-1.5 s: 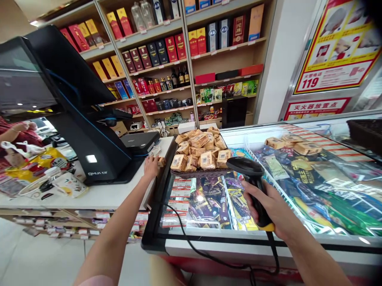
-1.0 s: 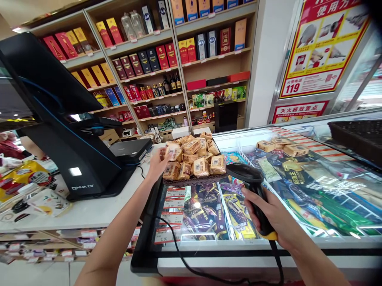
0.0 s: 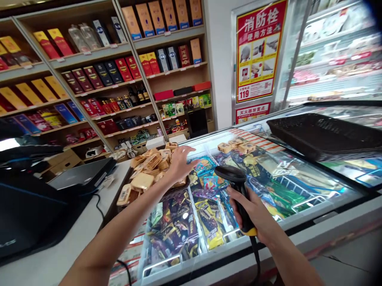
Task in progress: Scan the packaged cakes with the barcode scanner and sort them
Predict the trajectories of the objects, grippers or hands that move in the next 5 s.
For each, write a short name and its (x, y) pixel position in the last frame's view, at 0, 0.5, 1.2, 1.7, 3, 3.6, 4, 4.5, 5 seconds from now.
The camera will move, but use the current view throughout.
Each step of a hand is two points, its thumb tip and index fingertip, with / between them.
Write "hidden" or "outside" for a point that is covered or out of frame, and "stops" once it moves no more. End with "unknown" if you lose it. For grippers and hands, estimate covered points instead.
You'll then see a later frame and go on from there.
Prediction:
black and yellow barcode scanner: (238, 188) (276, 177) (254, 201) (226, 239) (289, 180) (263, 198) (227, 231) (218, 222) (238, 197)
wrapped tan cake: (224, 148) (225, 145) (208, 159) (175, 165) (170, 168) stops
wrapped tan cake: (246, 149) (246, 149) (246, 149) (246, 149) (247, 145) (218, 173) (189, 186) (162, 163) (152, 181)
left hand: (199, 160)/(196, 152) (231, 150)/(221, 142) (210, 169)/(205, 152) (182, 174)/(166, 158) (253, 150)/(248, 142) (216, 183)/(217, 168) (188, 196)/(188, 178) (165, 172)/(157, 160) (191, 165)/(187, 152)
right hand: (227, 187)/(232, 193) (267, 174)/(269, 184) (246, 193)/(243, 207) (207, 237)/(218, 255) (281, 173)/(279, 186) (252, 197)/(250, 202) (211, 236)/(218, 241) (204, 228)/(210, 232) (227, 195)/(230, 203)

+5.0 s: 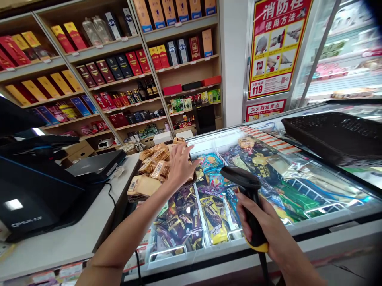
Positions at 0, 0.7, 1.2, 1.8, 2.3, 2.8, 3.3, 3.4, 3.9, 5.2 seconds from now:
black and yellow barcode scanner: (249, 195) (240, 198) (214, 209) (226, 207) (242, 198) (285, 181) (291, 189) (289, 193) (261, 214) (250, 221)
wrapped tan cake: (148, 186) (148, 186) (130, 205) (140, 175) (140, 172) stops
wrapped tan cake: (247, 143) (247, 143) (247, 143) (247, 143) (247, 143) (247, 143) (250, 148) (249, 160) (213, 173) (176, 144)
left hand: (200, 159)/(196, 147) (155, 221)/(158, 217) (136, 212)/(130, 197) (145, 172)/(135, 167) (157, 154)/(152, 150) (247, 139)/(240, 130) (254, 157)/(245, 146) (251, 169)/(242, 156) (211, 183)/(211, 168) (178, 143)/(174, 142)
right hand: (238, 192)/(240, 200) (228, 199)/(230, 202) (201, 212)/(209, 219) (213, 209)/(221, 220) (231, 197)/(233, 202) (274, 177)/(272, 188) (279, 190)/(278, 203) (277, 192)/(277, 207) (248, 212)/(249, 218) (235, 222)/(240, 235)

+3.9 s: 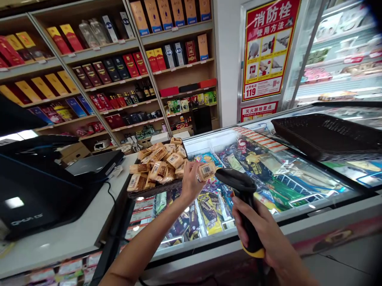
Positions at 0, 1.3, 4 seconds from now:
black and yellow barcode scanner: (244, 199) (236, 207) (183, 238)
wrapped tan cake: (207, 170) (172, 144) hidden
left hand: (205, 179)/(204, 165) (174, 143)/(170, 142) unknown
right hand: (232, 196)/(235, 203) (223, 208)/(229, 221) (168, 243)/(182, 242)

